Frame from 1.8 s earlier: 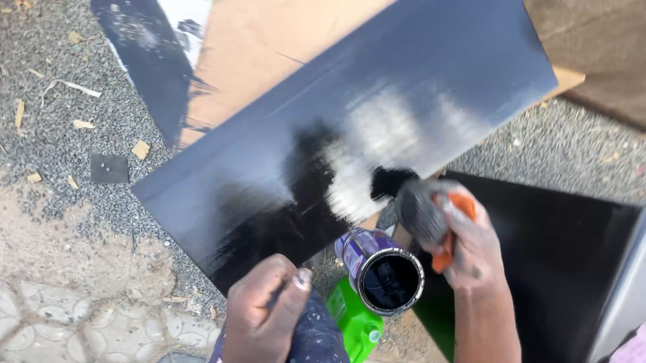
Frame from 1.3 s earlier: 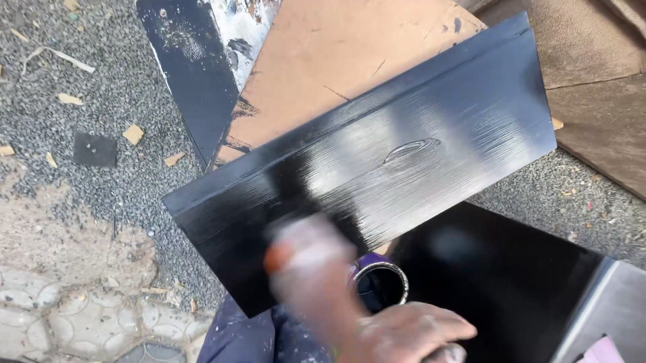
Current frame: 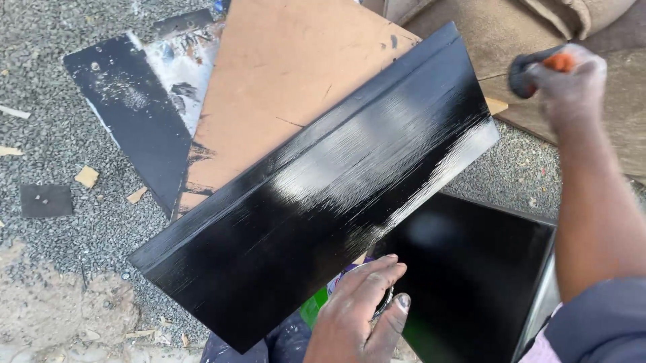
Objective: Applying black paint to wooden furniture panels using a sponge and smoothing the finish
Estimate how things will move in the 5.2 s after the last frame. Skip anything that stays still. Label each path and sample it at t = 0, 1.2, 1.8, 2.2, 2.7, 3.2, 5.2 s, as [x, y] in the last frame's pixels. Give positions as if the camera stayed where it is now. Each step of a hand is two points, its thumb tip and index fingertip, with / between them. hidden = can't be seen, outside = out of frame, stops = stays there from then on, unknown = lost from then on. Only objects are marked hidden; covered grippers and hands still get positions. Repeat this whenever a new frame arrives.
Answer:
sponge pad with orange cloth: [535, 73] [136, 326] [377, 308] [358, 279] [358, 274] [349, 296] [293, 209]
left hand: [404, 298]/[405, 265] [440, 348]/[439, 300] [378, 340]/[378, 328] [352, 329]/[346, 306] [349, 320]/[338, 296] [341, 320]/[332, 299] [457, 344]/[465, 312]
right hand: [520, 81]/[528, 75] [163, 307]/[165, 307] [374, 304]/[379, 298] [359, 285]/[357, 286] [357, 276]/[358, 276] [352, 294]/[350, 290] [300, 198]/[298, 184]

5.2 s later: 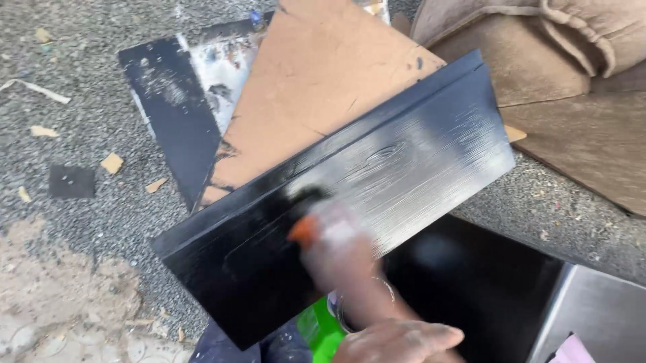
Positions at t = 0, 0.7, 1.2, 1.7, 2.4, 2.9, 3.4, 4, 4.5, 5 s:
sponge pad with orange cloth: [306, 217] [143, 338] [461, 117] [327, 174] [220, 226] [359, 130] [509, 61] [478, 168] [445, 281] [410, 245]
narrow glossy black panel: [343, 197] [343, 197] [343, 197] [343, 197] [343, 197] [343, 197] [343, 197] [343, 197] [408, 192] [376, 190]
left hand: [458, 358]/[467, 328] [434, 347]/[443, 308] [404, 302]/[413, 272] [407, 300]/[417, 274] [362, 321]/[383, 277] [388, 317]/[401, 286] [323, 283]/[341, 267] [27, 300]/[79, 258] [312, 123]/[286, 150] [330, 117]/[308, 132]
right hand: [313, 206]/[312, 193] [129, 343]/[145, 340] [457, 118]/[469, 116] [341, 195]/[325, 187] [229, 226]/[224, 230] [365, 137]/[367, 124] [540, 37]/[525, 32] [122, 283]/[134, 276] [454, 301]/[463, 288] [411, 244]/[396, 238]

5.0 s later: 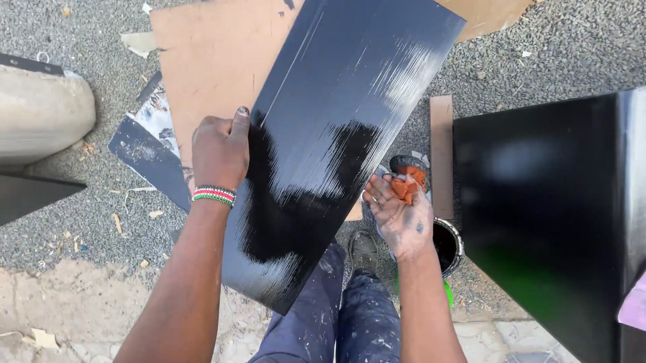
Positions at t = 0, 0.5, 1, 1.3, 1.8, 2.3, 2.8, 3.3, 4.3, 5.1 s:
sponge pad with orange cloth: [408, 177] [435, 165] [407, 126] [301, 151] [154, 301] outside outside outside outside outside
narrow glossy black panel: [328, 146] [342, 152] [302, 188] [241, 249] outside outside outside outside outside outside
left hand: [244, 112]/[247, 132] [249, 132]/[266, 161] [236, 236]/[263, 225] [201, 292]/[235, 263] outside/[208, 348] outside outside outside outside outside
right hand: [409, 176]/[389, 178] [440, 164]/[426, 161] [415, 121]/[392, 130] [305, 151]/[288, 166] [159, 304]/[161, 315] outside outside outside outside outside

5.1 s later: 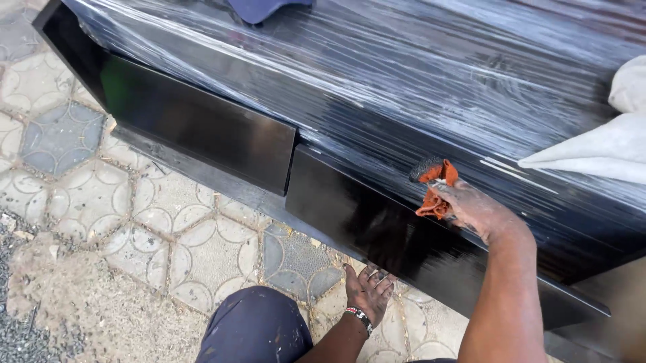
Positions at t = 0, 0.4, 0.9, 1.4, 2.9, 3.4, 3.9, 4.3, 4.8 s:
sponge pad with orange cloth: [434, 185] [422, 186] [417, 196] [412, 193] [381, 246] [397, 221] [407, 226] [398, 219] [372, 223]
narrow glossy black panel: [419, 242] [406, 229] [410, 229] [405, 219] [409, 207] stops
left hand: [344, 265]/[376, 263] [342, 254]/[370, 248] [354, 247]/[379, 244] [351, 241]/[378, 237] [360, 242]/[383, 252] [337, 205]/[335, 201] [318, 185]/[321, 183] [324, 187]/[327, 180] [340, 226]/[343, 221]
right hand: [430, 185]/[431, 194] [419, 192]/[418, 184] [410, 203]/[429, 182] [413, 205]/[423, 183] [385, 264]/[390, 248] [398, 226]/[406, 221] [409, 202]/[412, 212] [395, 194]/[398, 207] [387, 208]/[382, 210]

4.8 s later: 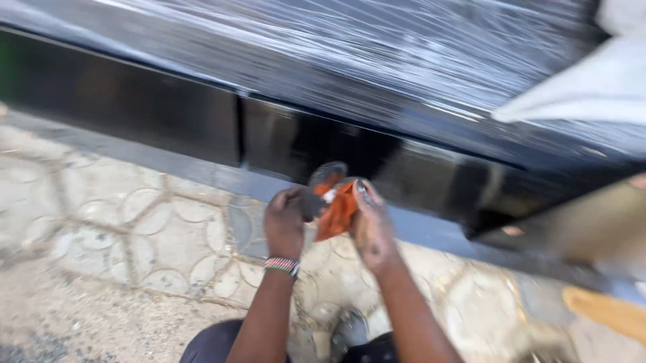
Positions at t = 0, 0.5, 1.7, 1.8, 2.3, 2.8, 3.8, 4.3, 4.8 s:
sponge pad with orange cloth: [332, 198] [360, 281] [518, 327] [562, 321] outside outside outside outside hidden
black door panel with hinge holes: [580, 230] [580, 230] [580, 230] [580, 230] [580, 230] outside outside outside outside
left hand: [300, 198]/[303, 190] [353, 297]/[372, 297] [534, 354]/[531, 340] outside/[554, 316] outside outside outside unknown
right hand: [346, 180]/[341, 180] [359, 304]/[356, 296] [524, 352]/[503, 340] [546, 338]/[523, 321] outside outside unknown

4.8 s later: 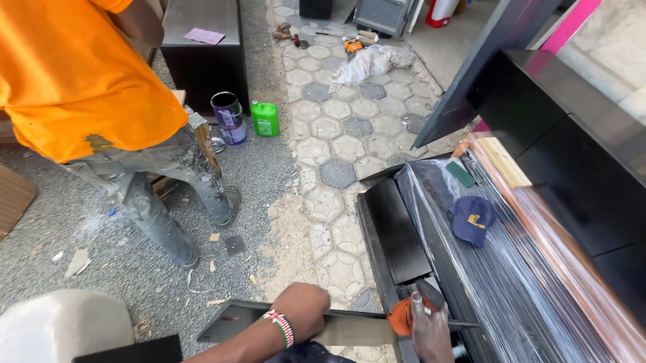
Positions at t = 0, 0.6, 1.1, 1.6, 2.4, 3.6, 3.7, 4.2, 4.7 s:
sponge pad with orange cloth: [417, 307] [365, 264] [353, 228] [294, 189] [236, 126] [101, 22] [96, 17] [96, 29] [105, 31]
black door panel with hinge holes: [338, 325] [314, 307] [306, 259] [279, 230] [268, 172] [144, 81] stops
left hand: [314, 317]/[310, 314] [296, 282]/[294, 280] [293, 239]/[289, 241] [227, 211]/[229, 211] [203, 153]/[199, 152] [61, 27]/[64, 25] [57, 17]/[58, 13] [84, 50]/[86, 49] [63, 33]/[86, 54]
right hand: [413, 309]/[411, 303] [354, 269]/[352, 264] [352, 236]/[345, 227] [295, 182]/[291, 185] [238, 119]/[236, 117] [95, 18]/[96, 20] [89, 18]/[91, 17] [88, 25]/[93, 26] [96, 34]/[96, 32]

